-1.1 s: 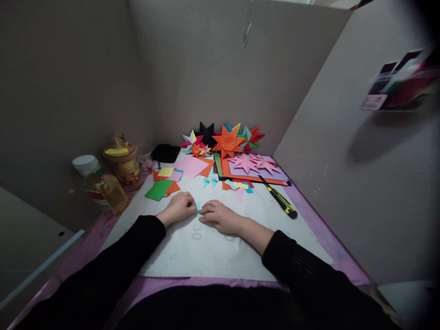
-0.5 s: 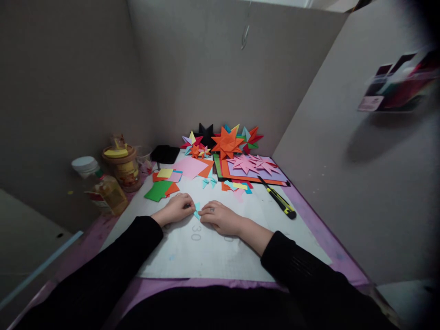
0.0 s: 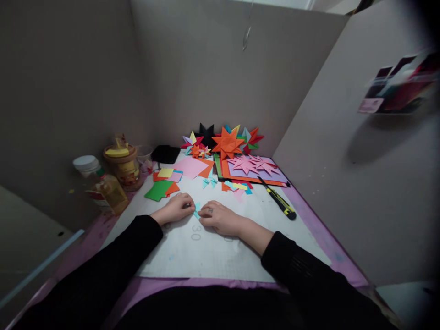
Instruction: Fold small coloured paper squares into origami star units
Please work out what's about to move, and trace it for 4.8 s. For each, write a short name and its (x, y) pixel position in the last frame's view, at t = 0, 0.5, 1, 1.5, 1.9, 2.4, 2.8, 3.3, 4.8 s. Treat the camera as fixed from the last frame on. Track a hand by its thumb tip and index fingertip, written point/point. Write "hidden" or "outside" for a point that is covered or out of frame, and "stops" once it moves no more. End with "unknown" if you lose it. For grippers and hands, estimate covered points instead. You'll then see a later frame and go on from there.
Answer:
left hand: (194, 209)/(193, 210) (194, 208)/(193, 210) (194, 208)/(193, 209) (194, 208)/(193, 210) (195, 208)/(193, 209) (194, 208)/(193, 209) (194, 208)/(194, 209) (194, 208)/(193, 208) (189, 202)/(189, 194)
right hand: (207, 224)/(203, 226) (209, 223)/(200, 225) (206, 223)/(197, 223) (208, 220)/(197, 219) (207, 221)/(197, 221) (205, 223)/(197, 223) stops

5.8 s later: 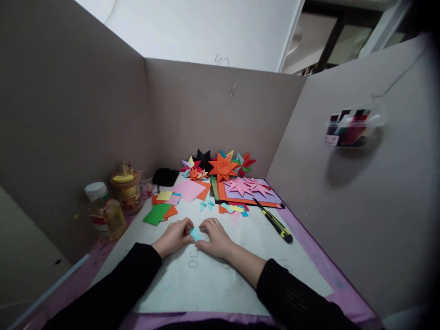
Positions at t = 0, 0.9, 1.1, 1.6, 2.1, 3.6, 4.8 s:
left hand: (191, 239)/(192, 231) (197, 233)/(197, 223) (197, 230)/(195, 225) (193, 231)/(198, 230) (197, 239)/(202, 226) (200, 230)/(198, 224) (196, 227)/(194, 213)
right hand: (197, 244)/(199, 230) (208, 234)/(202, 237) (206, 235)/(201, 232) (209, 234)/(204, 236) (210, 231)/(206, 233) (205, 231)/(205, 228) (202, 232)/(204, 232)

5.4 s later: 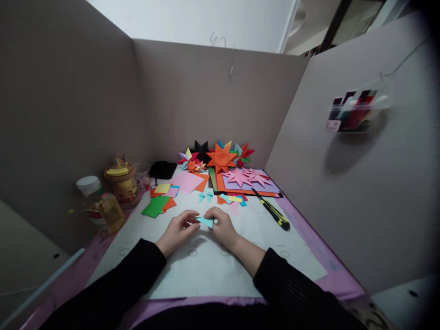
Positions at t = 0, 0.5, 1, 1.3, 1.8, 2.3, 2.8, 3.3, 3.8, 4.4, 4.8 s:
light blue folded paper piece: (206, 222) (207, 221) (205, 222) (205, 222) (205, 221) (201, 219) (201, 218) (197, 221) (204, 218) (205, 213) (202, 210)
left hand: (198, 225)/(199, 216) (197, 224)/(198, 223) (197, 219)/(194, 218) (199, 224)/(197, 222) (198, 222)/(198, 219) (195, 217)/(194, 215) (197, 220)/(193, 220) (196, 221)/(193, 214) (197, 221)/(199, 219) (198, 220)/(196, 225) (196, 217)/(194, 222)
right hand: (206, 221)/(205, 221) (207, 221)/(205, 220) (207, 222)/(204, 223) (209, 222)/(204, 222) (210, 221)/(204, 221) (203, 224)/(201, 217) (207, 218)/(204, 220) (204, 223)/(200, 224) (205, 218)/(204, 221) (202, 222)/(204, 210) (203, 219)/(208, 206)

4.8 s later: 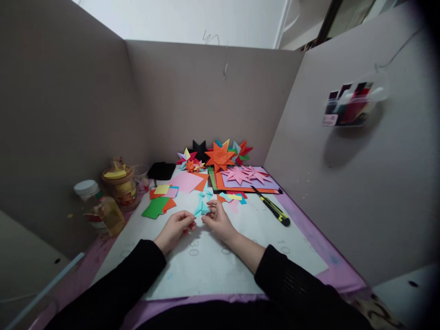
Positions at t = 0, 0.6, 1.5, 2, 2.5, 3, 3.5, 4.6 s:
light blue folded paper piece: (201, 209) (201, 212) (206, 215) (207, 215) (204, 216) (207, 217) (210, 215) (206, 212)
right hand: (203, 218)/(208, 206) (203, 219)/(206, 206) (202, 220)/(206, 206) (204, 219)/(206, 207) (204, 219)/(206, 207) (202, 221)/(205, 207) (206, 216)/(213, 208) (203, 216)/(206, 220)

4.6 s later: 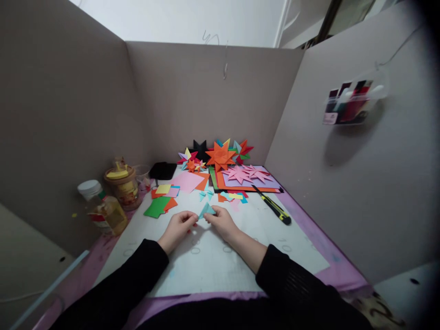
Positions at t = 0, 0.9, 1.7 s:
light blue folded paper piece: (206, 211) (198, 211) (195, 214)
right hand: (204, 215)/(207, 219) (199, 224)/(205, 228) (200, 226)/(206, 228)

